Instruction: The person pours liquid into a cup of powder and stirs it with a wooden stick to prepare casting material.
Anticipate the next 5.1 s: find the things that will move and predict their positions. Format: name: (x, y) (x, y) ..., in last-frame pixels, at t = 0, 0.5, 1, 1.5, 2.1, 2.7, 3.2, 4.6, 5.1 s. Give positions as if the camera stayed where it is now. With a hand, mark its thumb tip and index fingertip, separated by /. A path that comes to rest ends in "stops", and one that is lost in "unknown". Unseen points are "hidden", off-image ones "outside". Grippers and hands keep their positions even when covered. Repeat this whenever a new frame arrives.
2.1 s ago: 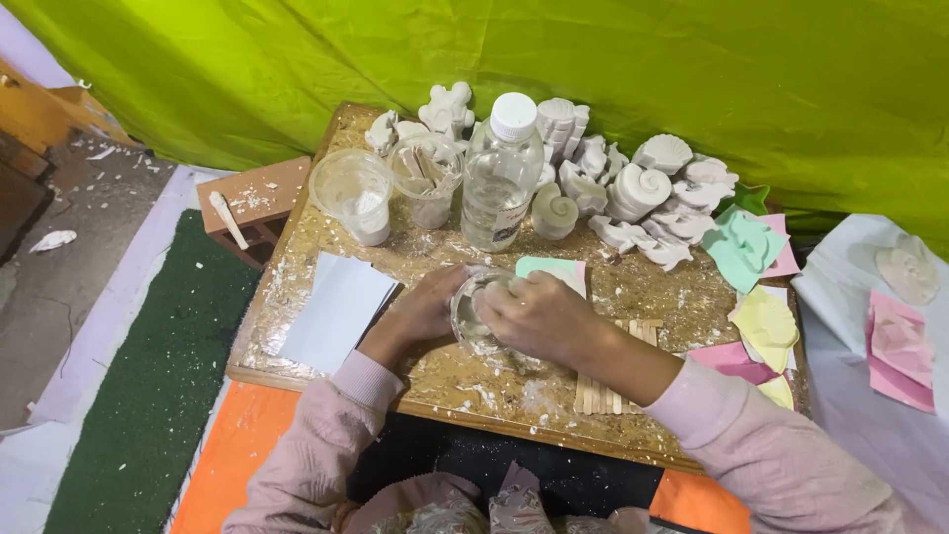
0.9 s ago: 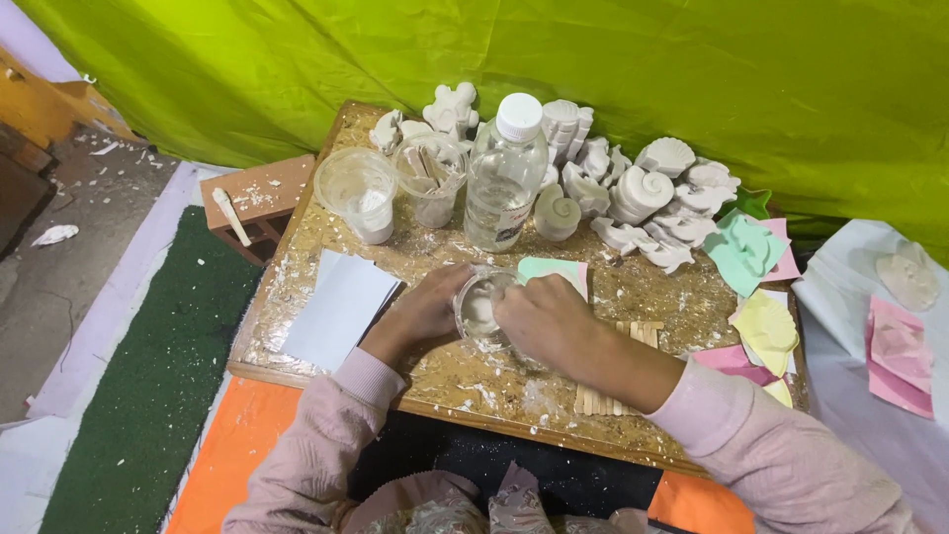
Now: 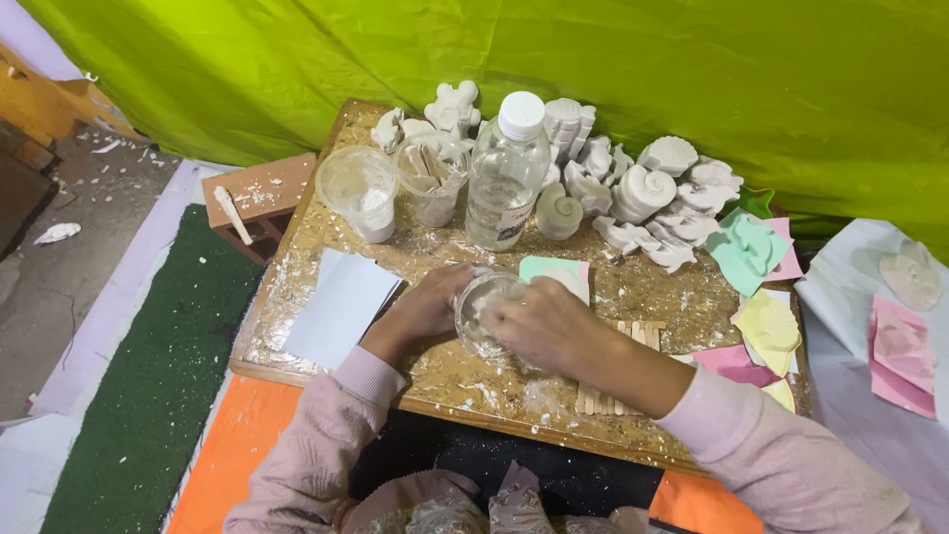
left hand: (493, 326)/(488, 296) (493, 328)/(494, 286) (495, 325)/(498, 279) (490, 324)/(494, 281) (489, 329)/(491, 287) (490, 326)/(496, 284) (490, 335)/(494, 285) (486, 339)/(488, 282) (492, 337)/(492, 289)
right hand: (504, 308)/(508, 314) (503, 353)/(509, 357) (530, 339)/(529, 344) (519, 352)/(525, 349) (520, 316)/(522, 326) (527, 354)/(527, 337) (535, 322)/(531, 332) (511, 299)/(506, 295) (504, 304)/(511, 325)

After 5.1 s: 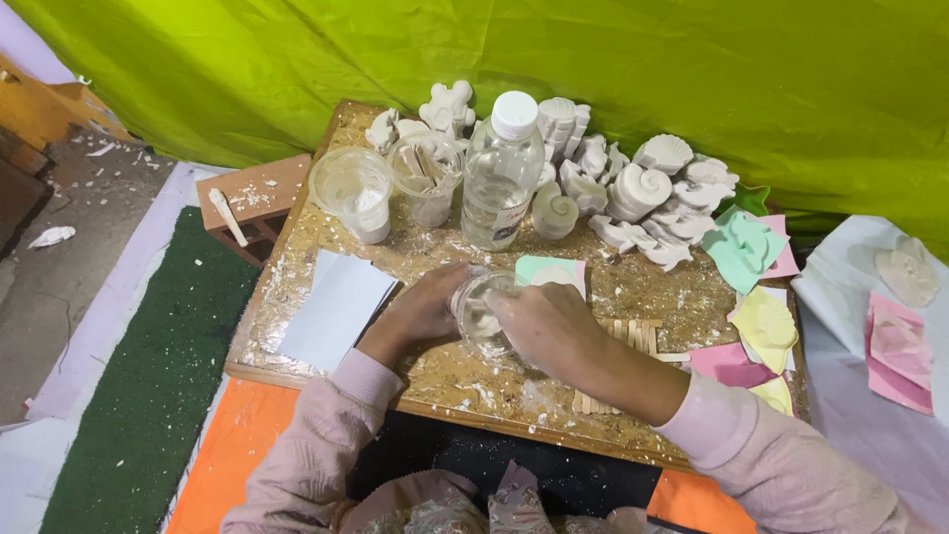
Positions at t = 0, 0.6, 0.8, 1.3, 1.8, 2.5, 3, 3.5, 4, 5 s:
clear plastic cup of plaster mix: (486, 310) (486, 312) (483, 310) (487, 309) (488, 315) (492, 304) (496, 312) (499, 317) (501, 314) (507, 318)
wooden stirring stick: hidden (496, 301) (488, 309) (499, 308) (490, 315) (507, 294) (514, 298) (515, 335) (515, 302) (528, 303)
right hand: (501, 303)/(508, 324) (520, 305)/(517, 307) (503, 305)/(500, 305) (521, 310)/(524, 312) (509, 323)/(520, 326) (527, 290)/(533, 290) (541, 304)/(538, 303) (552, 365)/(551, 364) (534, 296)/(531, 290) (568, 309)/(560, 312)

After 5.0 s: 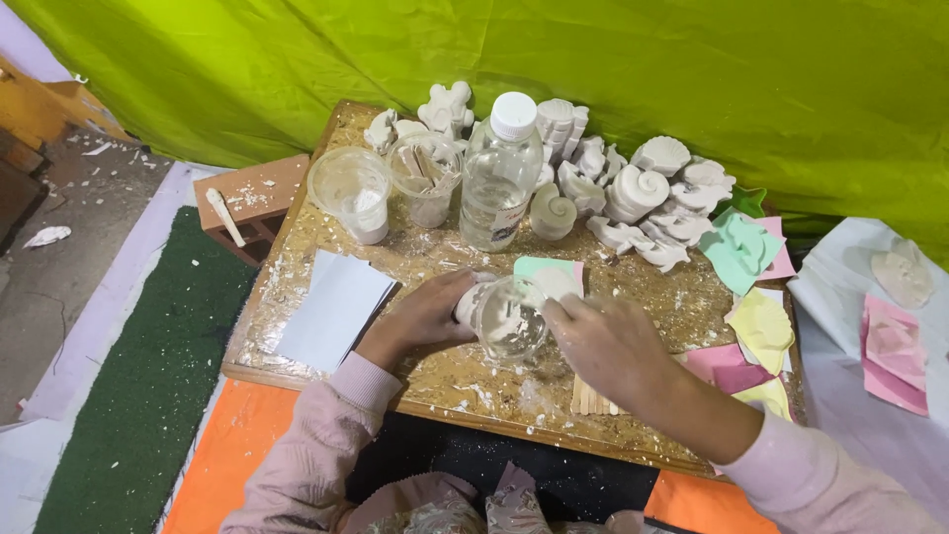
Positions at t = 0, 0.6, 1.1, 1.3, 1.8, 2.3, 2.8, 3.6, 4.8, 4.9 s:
clear plastic cup of plaster mix: (506, 317) (503, 318) (494, 317) (486, 317) (478, 310) (485, 302) (484, 281) (491, 290) stops
wooden stirring stick: (526, 303) (529, 306) (513, 314) (504, 313) (482, 310) (510, 321) (501, 318) (503, 312) (521, 311) (518, 312)
left hand: (491, 342)/(478, 303) (490, 344)/(480, 300) (487, 342)/(486, 292) (483, 341)/(487, 290) (483, 342)/(484, 281) (487, 343)/(493, 277) (496, 325)/(482, 266) (499, 324)/(460, 271) (503, 332)/(458, 253) (505, 332)/(457, 256)
right hand: (567, 309)/(558, 312) (563, 319)/(550, 313) (537, 321)/(538, 317) (517, 309)/(520, 305) (502, 321)/(498, 312) (546, 341)/(539, 331) (518, 367)/(513, 369) (531, 350)/(521, 361) (558, 348)/(559, 354) (553, 353)/(557, 352)

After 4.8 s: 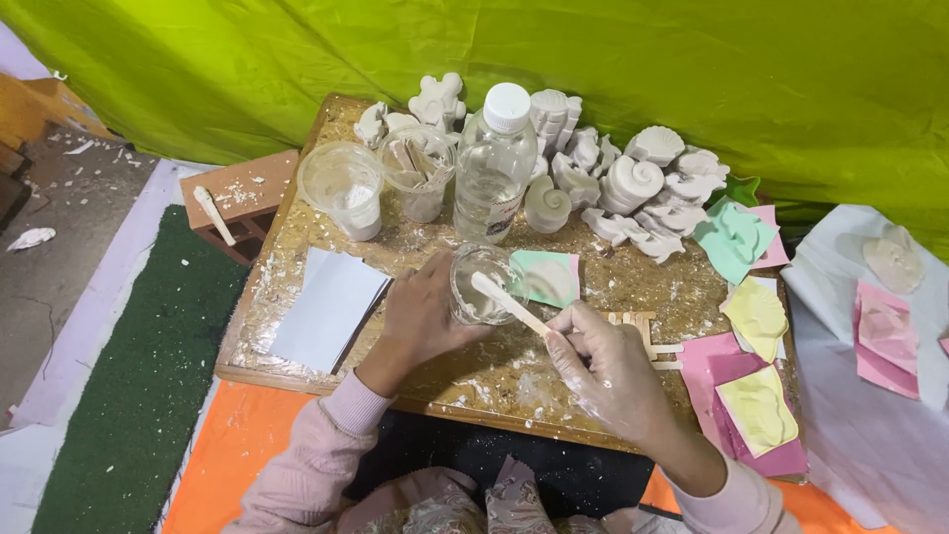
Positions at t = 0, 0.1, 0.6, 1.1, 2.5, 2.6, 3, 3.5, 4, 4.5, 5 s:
clear plastic cup of plaster mix: (486, 285) (488, 285) (495, 288) (487, 305) (487, 308) (485, 309) (482, 305) (483, 308) (482, 321) stops
wooden stirring stick: (513, 306) (510, 307) (506, 328) (492, 302) (508, 279) (503, 279) (494, 314) (500, 334) (497, 324) (494, 315) (492, 308)
left hand: (496, 327)/(449, 248) (498, 327)/(448, 251) (500, 326)/(454, 255) (481, 345)/(472, 276) (478, 351)/(480, 270) (478, 349)/(480, 271) (476, 338)/(477, 269) (474, 343)/(481, 271) (473, 339)/(478, 294) stops
right hand: (551, 342)/(553, 349) (546, 347)/(550, 347) (544, 356)/(550, 351) (535, 302)/(538, 312) (551, 263)/(545, 265) (543, 269)/(538, 268) (535, 336)/(519, 313) (528, 348)/(517, 330) (507, 316)/(510, 317) (504, 309)/(503, 309) (499, 322)/(501, 327)

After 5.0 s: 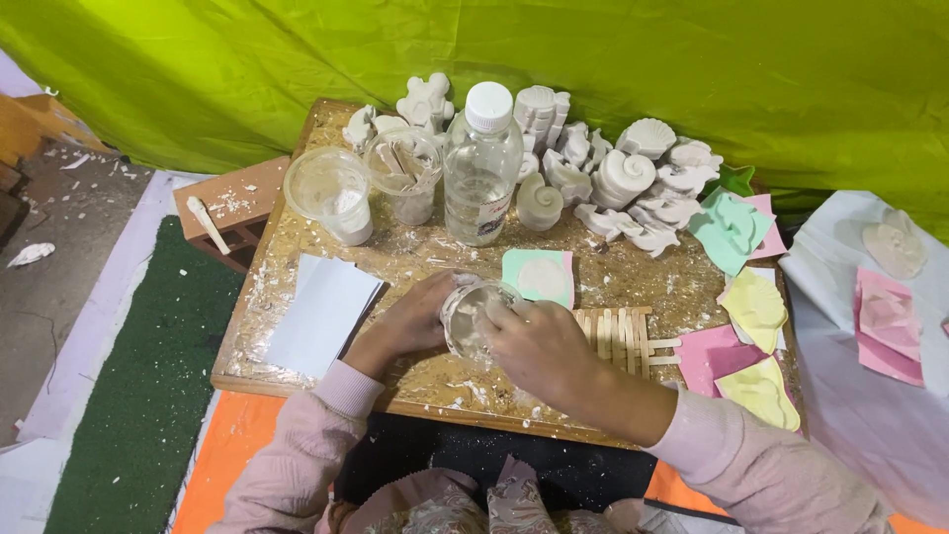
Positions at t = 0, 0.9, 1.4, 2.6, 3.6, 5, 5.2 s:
wooden stirring stick: (489, 307) (489, 304) (509, 298) hidden hidden hidden hidden
left hand: (479, 338)/(478, 295) (479, 336)/(476, 295) (479, 341)/(476, 285) (478, 335)/(473, 306) (477, 331)/(477, 290) (473, 341)/(466, 282) (468, 338)/(463, 282)
right hand: (497, 321)/(499, 326) (505, 318)/(506, 321) (541, 308)/(528, 301) (484, 333)/(487, 335) (487, 312)/(491, 321) (486, 310)/(491, 314) (497, 312)/(498, 313)

